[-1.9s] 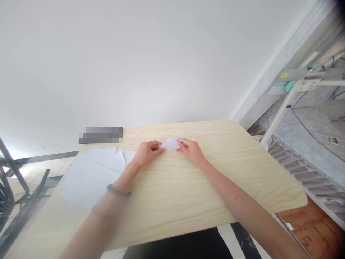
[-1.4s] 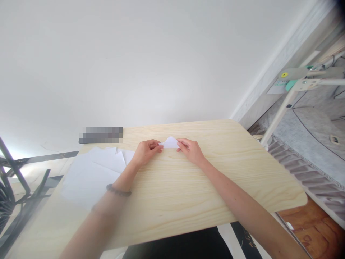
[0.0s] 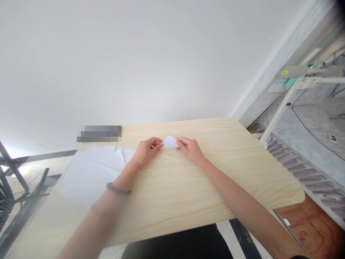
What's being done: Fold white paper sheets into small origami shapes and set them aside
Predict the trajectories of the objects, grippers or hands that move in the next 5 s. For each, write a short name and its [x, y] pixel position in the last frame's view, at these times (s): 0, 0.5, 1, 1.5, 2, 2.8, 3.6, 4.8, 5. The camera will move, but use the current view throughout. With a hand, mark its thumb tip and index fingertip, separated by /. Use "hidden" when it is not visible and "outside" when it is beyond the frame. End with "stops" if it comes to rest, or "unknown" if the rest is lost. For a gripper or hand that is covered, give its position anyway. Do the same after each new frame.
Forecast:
left hand: [163, 145]/[163, 143] [165, 147]/[164, 148] [165, 149]/[163, 147] [165, 147]/[164, 150] [164, 146]/[165, 149] [164, 146]/[164, 149] [164, 145]/[164, 152] stops
right hand: [178, 143]/[173, 141] [178, 143]/[174, 141] [177, 144]/[172, 142] [178, 143]/[173, 142] [177, 143]/[174, 145] [178, 143]/[174, 146] [177, 143]/[176, 150] stops

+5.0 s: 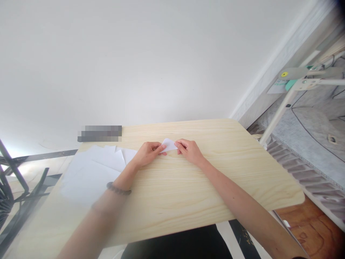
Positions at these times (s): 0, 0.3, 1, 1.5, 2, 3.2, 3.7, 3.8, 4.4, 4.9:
small folded white paper: [169, 145] [169, 145] [169, 143] [170, 143] [172, 144] [167, 155] stops
left hand: [166, 147]/[166, 153] [165, 148]/[166, 155] [167, 151]/[166, 138] [169, 152]/[166, 139] [169, 153]/[167, 140] [168, 145]/[167, 154] [166, 144]/[169, 150] [166, 144]/[169, 149] [166, 144]/[169, 143] [166, 145]/[169, 146]
right hand: [177, 144]/[175, 149] [177, 144]/[176, 149] [175, 149]/[173, 147] [174, 149]/[172, 150] [177, 148]/[173, 149] [173, 153]/[176, 154] [176, 152]/[171, 151] [176, 152]/[172, 150] [172, 149]/[174, 154] [172, 149]/[174, 154]

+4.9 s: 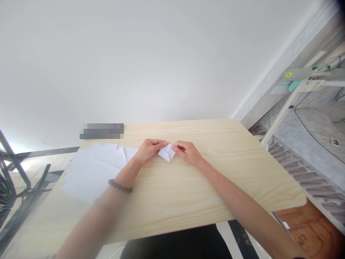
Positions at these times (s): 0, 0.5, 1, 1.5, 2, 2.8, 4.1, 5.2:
left hand: [167, 144]/[170, 145] [168, 146]/[172, 144] [169, 147]/[171, 147] [169, 146]/[171, 144] [172, 154]/[171, 152] [171, 150]/[170, 149] [167, 143]/[170, 144] [169, 153]/[170, 142]

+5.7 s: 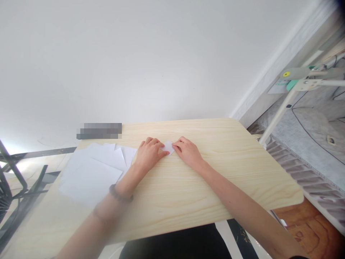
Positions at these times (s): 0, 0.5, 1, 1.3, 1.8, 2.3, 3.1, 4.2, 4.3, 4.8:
left hand: [167, 152]/[165, 148] [168, 153]/[164, 151] [168, 153]/[166, 146] [168, 153]/[165, 148] [166, 150]/[168, 151] [165, 147]/[167, 142] [166, 146]/[167, 144] [167, 145]/[168, 145] [167, 146]/[168, 146] [169, 149]/[170, 146]

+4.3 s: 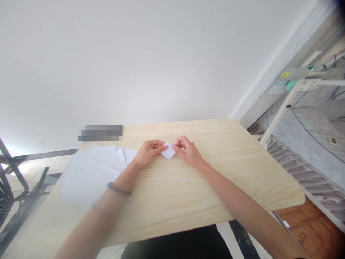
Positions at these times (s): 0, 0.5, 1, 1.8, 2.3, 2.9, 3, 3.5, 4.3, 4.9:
small folded white paper: [168, 150] [169, 151] [168, 151] [167, 151] [167, 151] [167, 153] [167, 153] [170, 153] [172, 155] [170, 158]
left hand: [168, 147]/[168, 147] [169, 150]/[170, 147] [169, 151]/[170, 149] [169, 151]/[169, 149] [168, 150]/[169, 149] [169, 153]/[169, 151] [170, 154]/[170, 152] [169, 153]/[170, 151] [168, 155]/[173, 152] [170, 152]/[170, 156]
right hand: [174, 148]/[177, 146] [174, 148]/[177, 145] [174, 149]/[176, 145] [174, 152]/[175, 157] [175, 152]/[176, 158] [173, 154]/[179, 158] [173, 154]/[180, 158] [173, 153]/[179, 157] [173, 153]/[179, 157] [172, 157]/[181, 158]

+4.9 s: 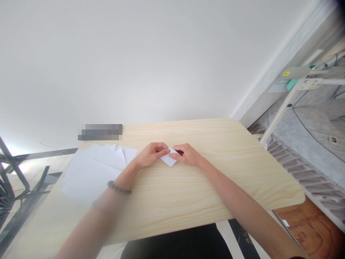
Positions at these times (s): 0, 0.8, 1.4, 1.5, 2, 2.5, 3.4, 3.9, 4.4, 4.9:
small folded white paper: [170, 158] [170, 151] [168, 149] [167, 149] [167, 146] [167, 147] [169, 143] [169, 146] stops
left hand: [170, 151]/[170, 155] [169, 152]/[172, 152] [168, 149]/[170, 148] [168, 149]/[170, 147] [167, 146]/[167, 144] [167, 146]/[166, 144] [168, 149]/[169, 148] [168, 150]/[167, 152] [167, 148]/[167, 150] [165, 148]/[167, 147]
right hand: [172, 156]/[180, 158] [175, 148]/[180, 156] [175, 147]/[179, 155] [175, 147]/[179, 154] [174, 150]/[177, 153] [173, 152]/[175, 156] [174, 148]/[177, 152] [176, 146]/[178, 152] [176, 144]/[175, 149] [177, 146]/[173, 147]

